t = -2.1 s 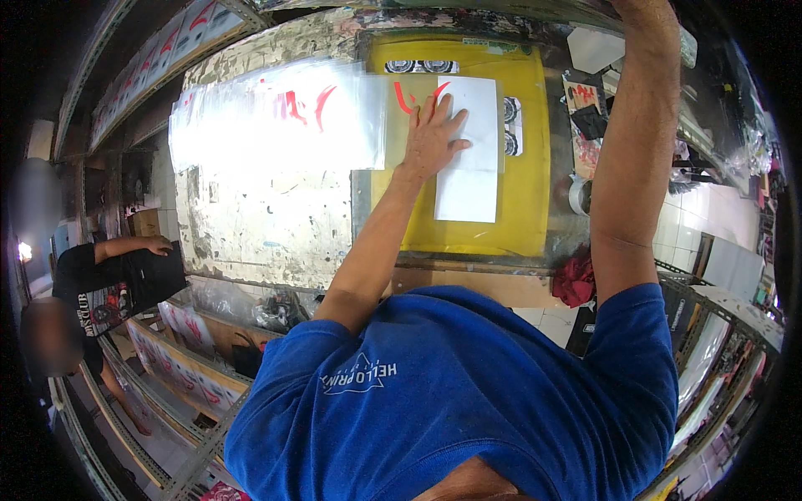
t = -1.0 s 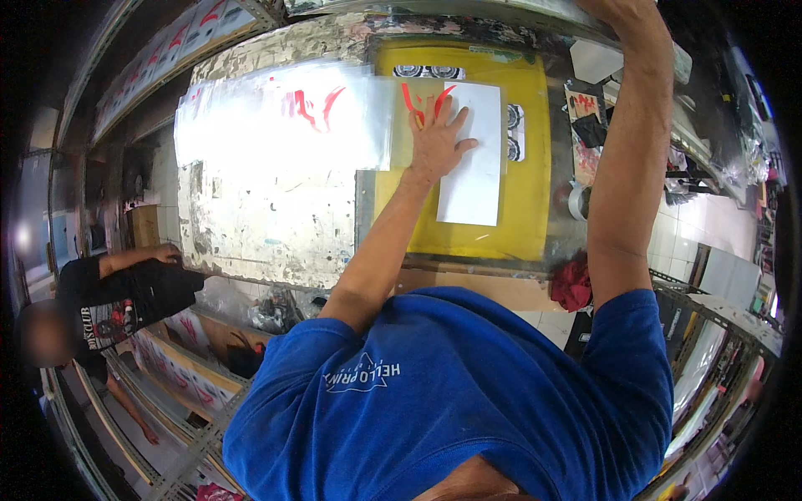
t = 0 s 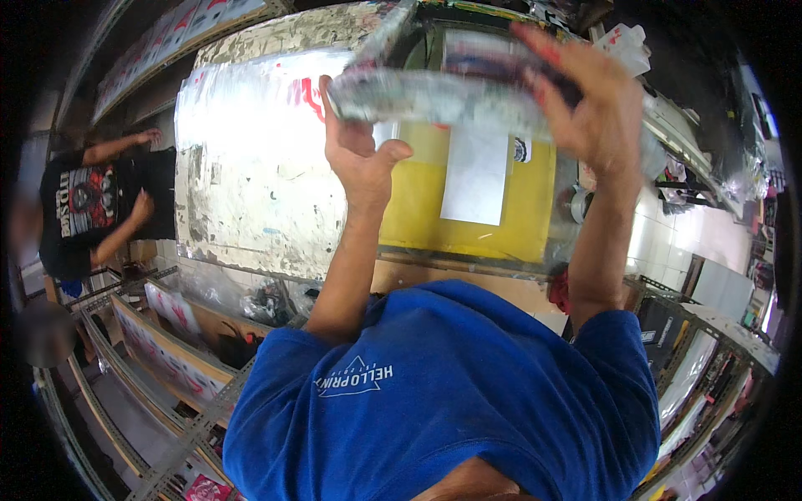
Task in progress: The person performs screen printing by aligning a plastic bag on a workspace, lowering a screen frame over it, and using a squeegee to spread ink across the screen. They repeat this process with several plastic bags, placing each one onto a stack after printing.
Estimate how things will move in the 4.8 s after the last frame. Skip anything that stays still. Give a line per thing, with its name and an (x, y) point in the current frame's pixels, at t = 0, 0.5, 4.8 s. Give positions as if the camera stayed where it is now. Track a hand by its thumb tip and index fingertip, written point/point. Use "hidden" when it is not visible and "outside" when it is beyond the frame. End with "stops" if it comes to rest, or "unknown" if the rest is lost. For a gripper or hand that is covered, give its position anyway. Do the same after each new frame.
screen printing frame: (489, 63) (481, 113) hidden
ink-stained squeegee: (501, 59) (482, 172) hidden
left hand: (414, 132)/(350, 85) (415, 207)/(386, 176) (471, 144)/(469, 114)
right hand: (546, 82)/(534, 40) (487, 182)/(473, 146) unknown

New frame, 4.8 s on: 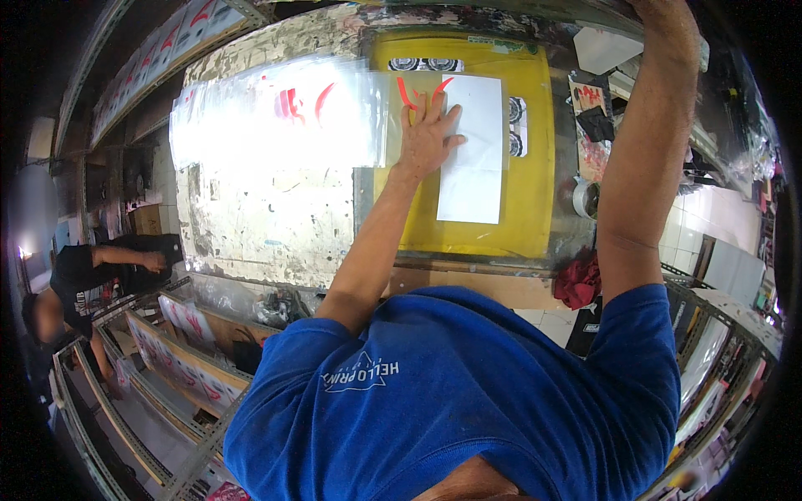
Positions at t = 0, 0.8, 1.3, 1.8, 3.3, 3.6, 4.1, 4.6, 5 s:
screen printing frame: hidden hidden (480, 36) (470, 110) (467, 95) (493, 26) outside outside outside
ink-stained squeegee: hidden hidden hidden (478, 169) (482, 126) outside outside outside hidden
clear plastic bag with red logo: (441, 120) (441, 121) (446, 123) (446, 123) (446, 123) (446, 123) (443, 116) (299, 126) (255, 158)
left hand: (462, 140)/(457, 109) (473, 139)/(465, 107) (417, 112)/(353, 75) (408, 207)/(377, 182) (388, 176)/(351, 157) (361, 103)/(326, 92) (385, 144)/(382, 148) (245, 174)/(246, 177) (339, 149)/(326, 141)

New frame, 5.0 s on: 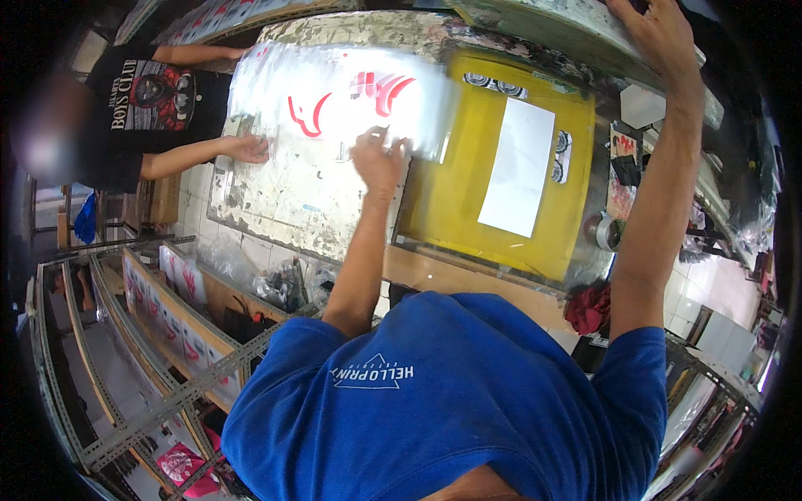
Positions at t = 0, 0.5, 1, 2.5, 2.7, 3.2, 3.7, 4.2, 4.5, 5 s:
screen printing frame: (570, 31) (579, 32) (585, 39) (603, 48) (605, 51) (544, 65) (526, 132) (521, 131) (519, 129) (530, 125)
ink-stained squeegee: hidden hidden hidden hidden hidden (568, 50) (524, 184) (539, 90) (541, 53) (545, 125)
clear plastic bag with red logo: (396, 110) (429, 114) (493, 142) (495, 138) (495, 137) (503, 132) hidden hidden hidden hidden
left hand: (400, 138)/(390, 127) (455, 145)/(451, 135) (457, 136)/(435, 109) (511, 163)/(506, 133) (516, 163)/(511, 134) (499, 118)/(459, 76) (458, 210)/(428, 174) (454, 216)/(429, 185) (453, 219)/(428, 185) (450, 202)/(424, 172)
right hand: (614, 2)/outside outside outside outside outside (608, 72)/(600, 39) (518, 191)/(514, 158) (536, 101)/(531, 70) (543, 56)/(535, 34) (559, 131)/(554, 95)

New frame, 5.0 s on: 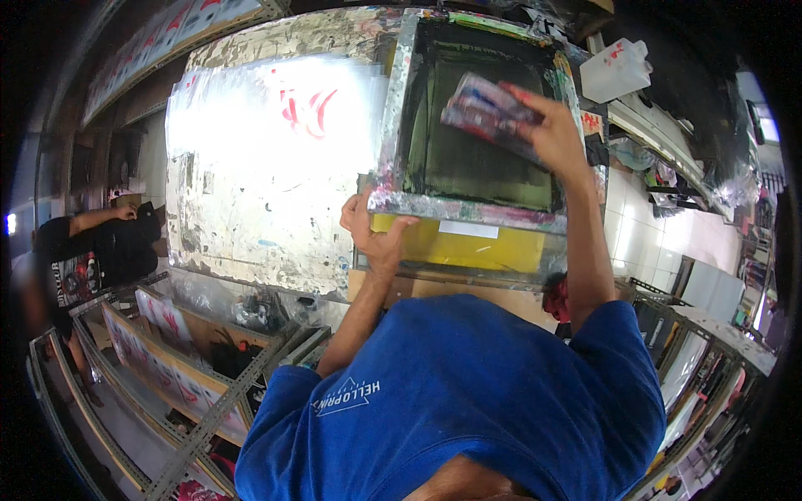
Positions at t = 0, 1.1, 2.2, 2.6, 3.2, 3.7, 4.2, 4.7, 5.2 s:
screen printing frame: (482, 119) (540, 32) (536, 28) (551, 29) (562, 33) (572, 43) (491, 97) (475, 125) (471, 122)
ink-stained squeegee: (499, 119) hidden hidden hidden hidden hidden (494, 80) (477, 180) (486, 58)
clear plastic bag with red logo: hidden (424, 117) (159, 321) hidden hidden hidden hidden hidden hidden
clear plastic bag with red logo: hidden hidden (330, 125) (427, 145) (444, 133) (446, 134) (449, 167) hidden hidden
left hand: (406, 215)/(374, 190) (334, 140)/(335, 149) (354, 134)/(350, 132) (457, 171)/(451, 141) (466, 157)/(464, 127) (474, 157)/(471, 126) (414, 149)/(341, 105) (409, 219)/(381, 192) (409, 224)/(380, 197)
right hand: (515, 123)/(506, 84) outside outside outside outside outside (530, 98)/(523, 56) (475, 190)/(463, 155) (485, 65)/(474, 37)

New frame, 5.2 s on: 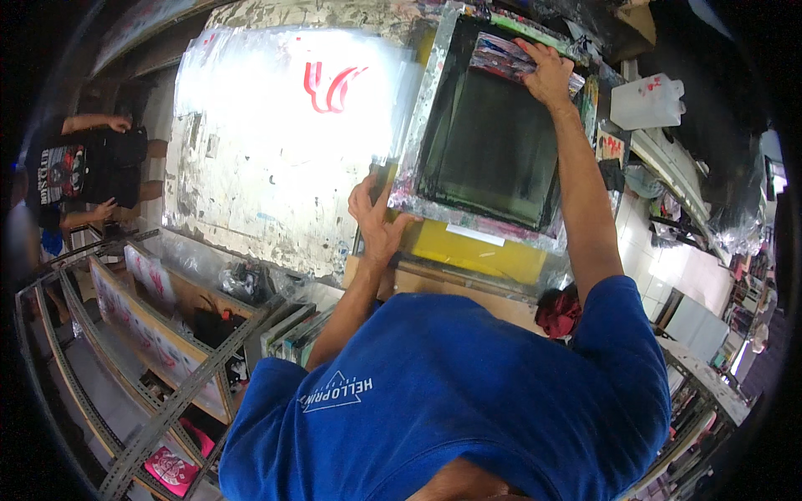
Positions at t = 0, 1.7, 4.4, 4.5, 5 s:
screen printing frame: (497, 125) hidden hidden (653, 106) (510, 130)
ink-stained squeegee: (524, 64) hidden hidden hidden (511, 182)
left hand: (417, 216)/(392, 185) (381, 124)/(379, 130) (496, 164)/(501, 130) (501, 151)/(497, 109) (419, 208)/(387, 167)

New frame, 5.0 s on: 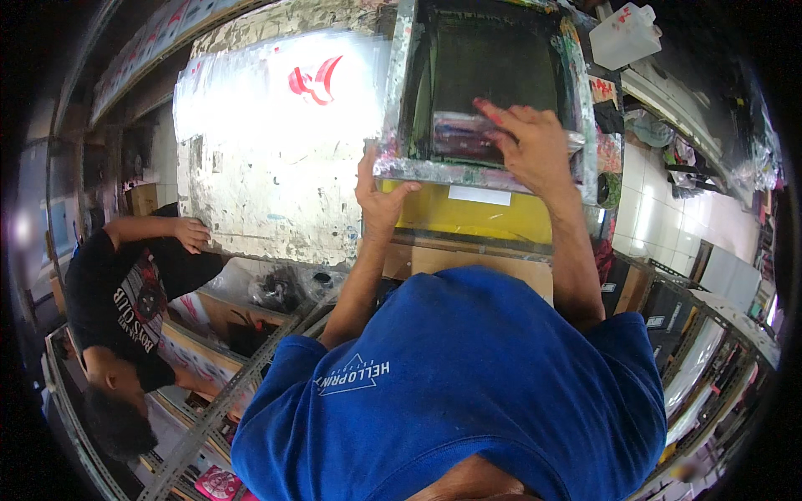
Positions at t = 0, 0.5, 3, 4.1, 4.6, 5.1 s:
screen printing frame: (489, 88) (487, 91) hidden hidden outside outside
ink-stained squeegee: (499, 135) (498, 77) hidden hidden hidden hidden
clear plastic bag with red logo: hidden hidden (349, 101) (175, 303) (175, 303) hidden
clear plastic bag with red logo: hidden hidden hidden (397, 98) (461, 101) (460, 102)
left hand: (419, 182)/(382, 149) (418, 192)/(390, 166) (278, 133)/(279, 133) (428, 123)/(419, 103) (479, 129)/(475, 98) (487, 130)/(482, 97)
right hand: (495, 137)/(483, 102) (497, 89)/(483, 53) unknown

